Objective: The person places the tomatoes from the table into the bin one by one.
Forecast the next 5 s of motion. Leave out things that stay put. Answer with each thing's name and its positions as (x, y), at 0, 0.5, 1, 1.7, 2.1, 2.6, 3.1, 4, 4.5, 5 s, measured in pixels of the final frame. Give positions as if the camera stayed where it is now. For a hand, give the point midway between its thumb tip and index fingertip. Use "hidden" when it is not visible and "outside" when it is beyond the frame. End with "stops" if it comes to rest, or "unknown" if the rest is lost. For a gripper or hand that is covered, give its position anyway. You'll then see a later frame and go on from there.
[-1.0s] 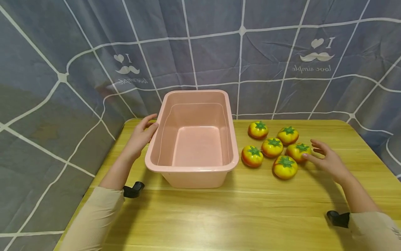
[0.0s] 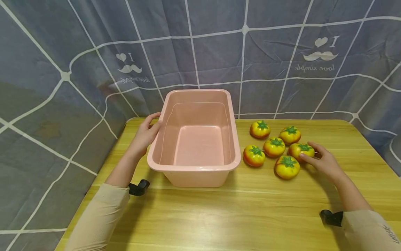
yellow-red tomato: (301, 151) (304, 150) (308, 140) (298, 120) (288, 105) (267, 93) (244, 87) (204, 87) (191, 86) (188, 97)
right hand: (304, 148) (307, 146) (310, 137) (301, 117) (290, 101) (269, 89) (248, 80) (212, 77) (200, 80) (192, 93)

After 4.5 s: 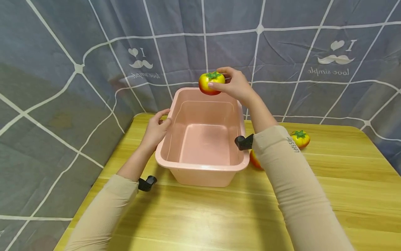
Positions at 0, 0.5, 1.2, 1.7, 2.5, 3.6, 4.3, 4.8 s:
yellow-red tomato: (212, 83) (206, 93) (204, 105) (195, 149) stops
right hand: (211, 78) (203, 91) (203, 100) (202, 99) (214, 80) (276, 119) (295, 143) (298, 158)

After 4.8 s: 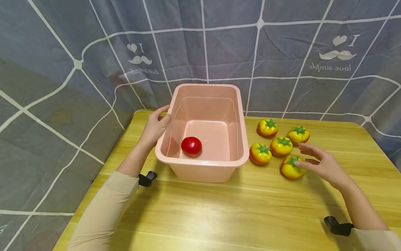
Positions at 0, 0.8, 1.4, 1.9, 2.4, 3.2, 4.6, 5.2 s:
yellow-red tomato: (293, 167) (293, 166) (293, 164) (294, 152) (283, 128) (246, 111) (218, 126) (205, 133)
right hand: (297, 154) (295, 164) (293, 162) (294, 150) (284, 125) (246, 108) (217, 123) (234, 116)

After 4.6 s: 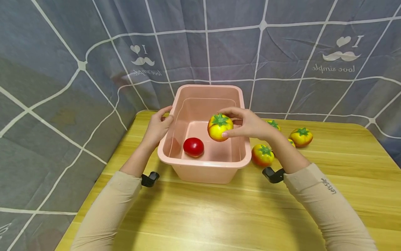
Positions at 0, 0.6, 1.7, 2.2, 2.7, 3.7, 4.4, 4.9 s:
yellow-red tomato: (221, 128) (207, 135) stops
yellow-red tomato: (301, 137) (301, 137) (301, 137) (301, 137) (301, 137) (302, 136) (303, 132) (302, 119)
right hand: (219, 124) (237, 117) (295, 130) (307, 133) (307, 133) (303, 133) (303, 128) (303, 115)

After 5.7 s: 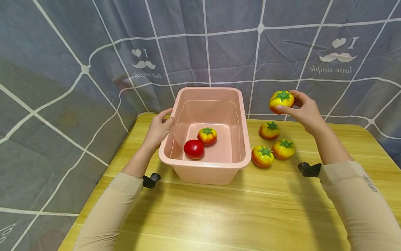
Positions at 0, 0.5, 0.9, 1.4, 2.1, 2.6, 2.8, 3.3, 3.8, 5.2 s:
yellow-red tomato: (281, 102) (264, 93) (248, 89) (237, 84) (221, 77) (209, 78) (206, 80) (199, 90) (195, 99) (207, 123)
right hand: (282, 98) (264, 89) (248, 85) (236, 80) (219, 73) (207, 74) (204, 77) (197, 86) (194, 96) (206, 77)

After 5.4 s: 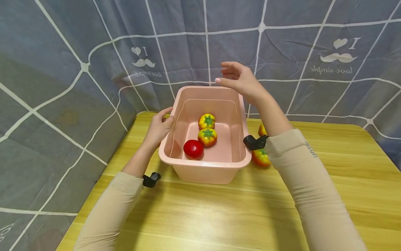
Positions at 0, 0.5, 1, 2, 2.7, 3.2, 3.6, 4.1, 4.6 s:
yellow-red tomato: (282, 149) (282, 149) (282, 149) (282, 149) (282, 149) (280, 149) (280, 149) (281, 143) (282, 133)
right hand: (217, 73) (245, 75) (265, 90) (285, 120) (285, 139) (281, 144) (281, 143) (282, 137) (282, 128)

